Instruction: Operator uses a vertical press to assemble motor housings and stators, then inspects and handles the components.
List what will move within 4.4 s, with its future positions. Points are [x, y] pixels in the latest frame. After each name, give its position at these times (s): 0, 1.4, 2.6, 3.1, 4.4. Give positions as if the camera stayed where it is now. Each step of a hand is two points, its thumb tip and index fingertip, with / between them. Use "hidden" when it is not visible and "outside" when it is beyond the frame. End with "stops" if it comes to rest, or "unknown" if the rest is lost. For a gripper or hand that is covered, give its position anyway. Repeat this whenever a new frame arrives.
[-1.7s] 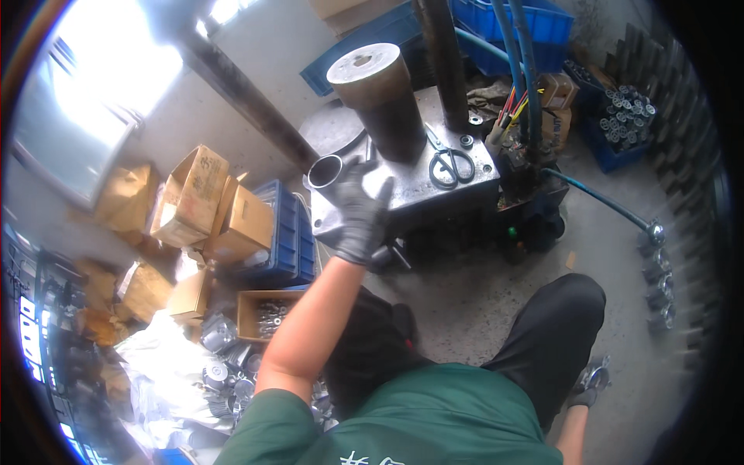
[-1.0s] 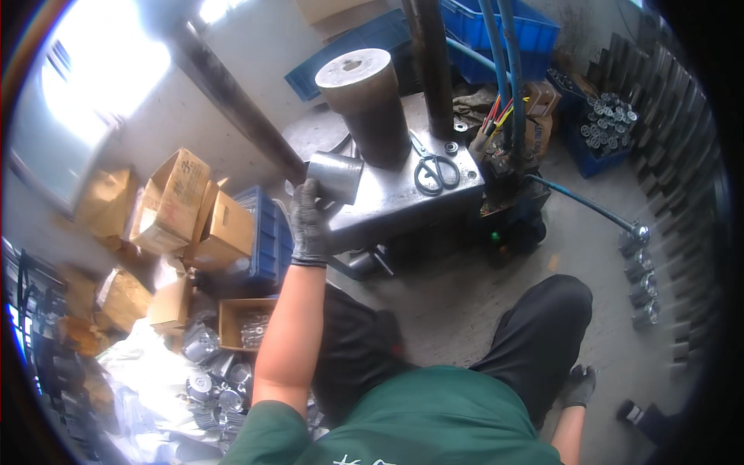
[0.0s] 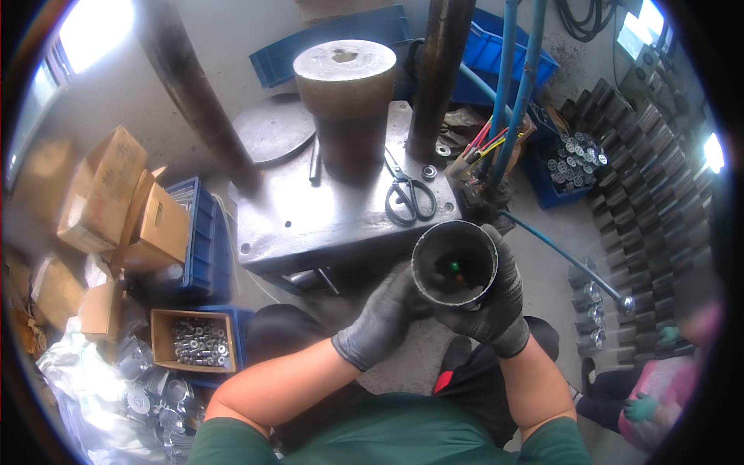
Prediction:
hollow steel cylinder sleeve: [455, 266] [479, 324] [476, 330] [473, 329] [453, 286]
left hand: [418, 264]/[436, 257] [436, 393]/[461, 300] [437, 380]/[446, 348] [427, 389]/[446, 352] [430, 297]/[425, 286]
right hand: [432, 317]/[472, 231] [448, 360]/[485, 265] [460, 338]/[510, 282] [455, 349]/[509, 278] [433, 330]/[468, 256]

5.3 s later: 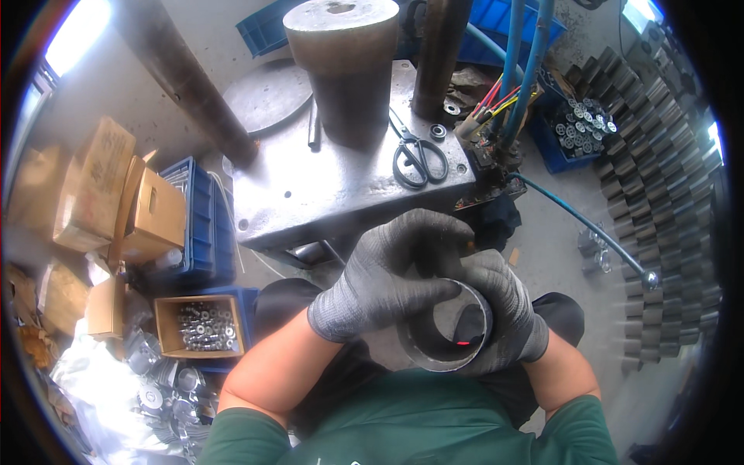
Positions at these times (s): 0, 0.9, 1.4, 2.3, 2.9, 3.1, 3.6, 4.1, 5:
hollow steel cylinder sleeve: [445, 323] [450, 313] [450, 304] [454, 288] [461, 282] [464, 277] [461, 287] [470, 262] [426, 265]
left hand: [459, 294]/[456, 228] [455, 278]/[458, 227] [451, 258]/[447, 224] [460, 279]/[454, 220] [422, 222]/[432, 212] [430, 231]/[433, 212] [435, 255]/[423, 228] [403, 246]/[399, 219] [433, 268]/[423, 262]
right hand: [443, 358]/[455, 273] [444, 358]/[450, 263] [452, 359]/[447, 258] [447, 348]/[470, 251] [449, 337]/[476, 247] [451, 330]/[484, 242] [444, 325]/[490, 247] [448, 313]/[486, 226] [426, 276]/[439, 231]

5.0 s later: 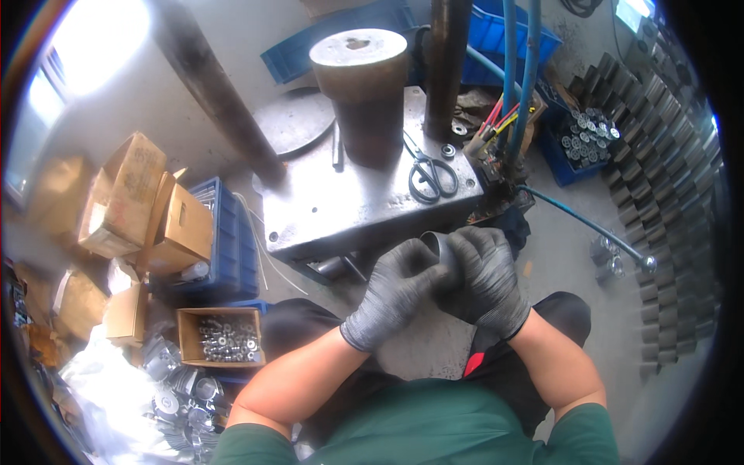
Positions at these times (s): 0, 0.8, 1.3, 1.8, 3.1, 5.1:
hollow steel cylinder sleeve: [439, 263] [355, 206] [327, 172] [341, 178] hidden [324, 163]
left hand: [446, 269]/[438, 265] [352, 198]/[328, 177] [337, 191]/[319, 175] [413, 271]/[414, 257] [451, 269]/[450, 263] [336, 170]/[336, 161]
right hand: [441, 279]/[451, 235] [383, 179]/[337, 194] [419, 244]/[405, 254] [469, 248]/[461, 255] unknown

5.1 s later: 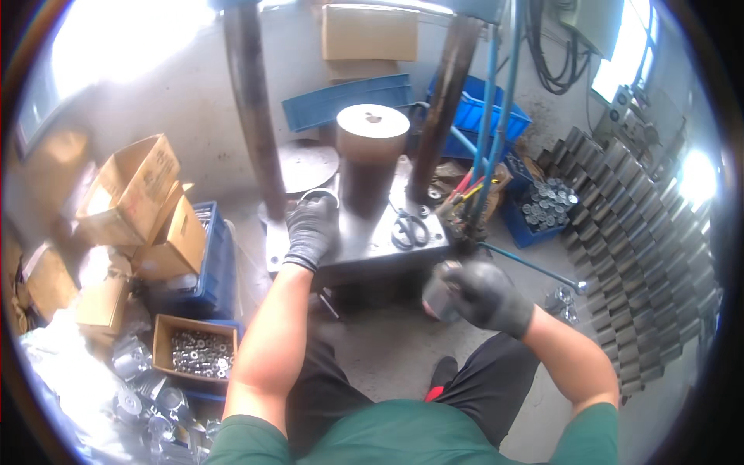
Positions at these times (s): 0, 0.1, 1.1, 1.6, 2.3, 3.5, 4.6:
hollow steel cylinder sleeve: [322, 207] [308, 206] [301, 214] stops
black-handled scissors: [406, 226] [406, 226] [393, 236] [394, 258] [443, 258] [414, 279] [415, 269]
copper-wound motor stator: [443, 294] [393, 254] [359, 226] [361, 221] [377, 228] [388, 225] [380, 227]
left hand: [329, 214]/[330, 207] [314, 212]/[312, 208] [358, 220]/[352, 210] [371, 225]/[362, 221] [380, 230]/[377, 209] [391, 243]/[401, 216] [394, 243]/[386, 229]
right hand: [454, 299]/[451, 285] [388, 256]/[390, 241] [392, 220]/[393, 215] [407, 261]/[403, 239] [440, 259]/[433, 245] [421, 282]/[410, 258] [419, 271]/[407, 246]

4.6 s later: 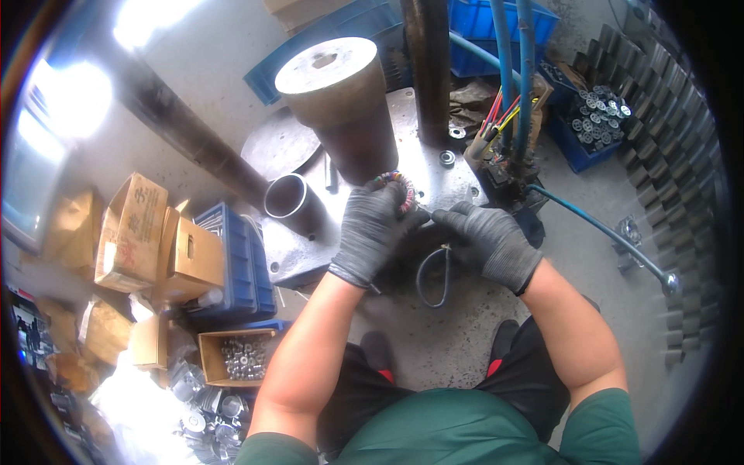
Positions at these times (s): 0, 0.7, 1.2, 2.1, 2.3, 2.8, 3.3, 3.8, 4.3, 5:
black-handled scissors: [448, 244] [443, 245] [460, 243] [440, 264] [439, 263] [440, 251] [443, 239] [470, 261] [484, 291] [523, 258]
left hand: [416, 211]/[402, 196] [418, 217]/[400, 200] [401, 224]/[391, 214] [407, 236]/[398, 211] [408, 234]/[398, 210] [412, 219]/[394, 210] [407, 219]/[391, 208] [399, 215]/[391, 188] [453, 247]/[446, 228] [456, 264]/[452, 254]
right hand: [455, 243]/[433, 214] [451, 242]/[430, 222] [462, 244]/[442, 212] [443, 264]/[418, 235] [443, 264]/[418, 235] [450, 250]/[425, 223] [452, 235]/[431, 197] [477, 257]/[454, 225] [487, 283]/[465, 262] [524, 255]/[512, 221]

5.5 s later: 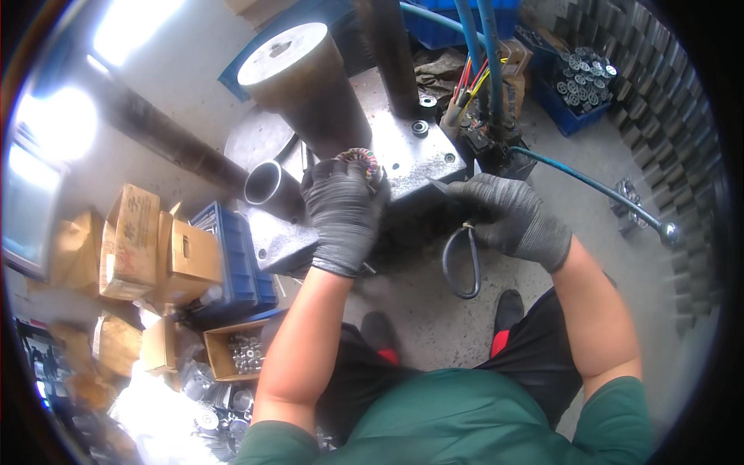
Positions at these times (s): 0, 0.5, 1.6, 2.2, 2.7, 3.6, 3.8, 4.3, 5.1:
black-handled scissors: [467, 222] [427, 233] [418, 213] [430, 218] [410, 240] [424, 218] [427, 208] [457, 256] [490, 240]
left hand: [382, 187]/[362, 161] [380, 197]/[373, 170] [394, 187]/[375, 171] [379, 195]/[367, 173] [385, 209]/[377, 181] [397, 187]/[377, 171] [393, 198]/[381, 175] [425, 232]/[410, 192] [428, 223]/[424, 210]
right hand: [472, 224]/[449, 188] [440, 230]/[405, 199] [429, 214]/[403, 185] [437, 215]/[414, 181] [422, 236]/[392, 208] [435, 218]/[414, 187] [439, 206]/[418, 170] [455, 245]/[430, 220] [495, 234]/[473, 214]

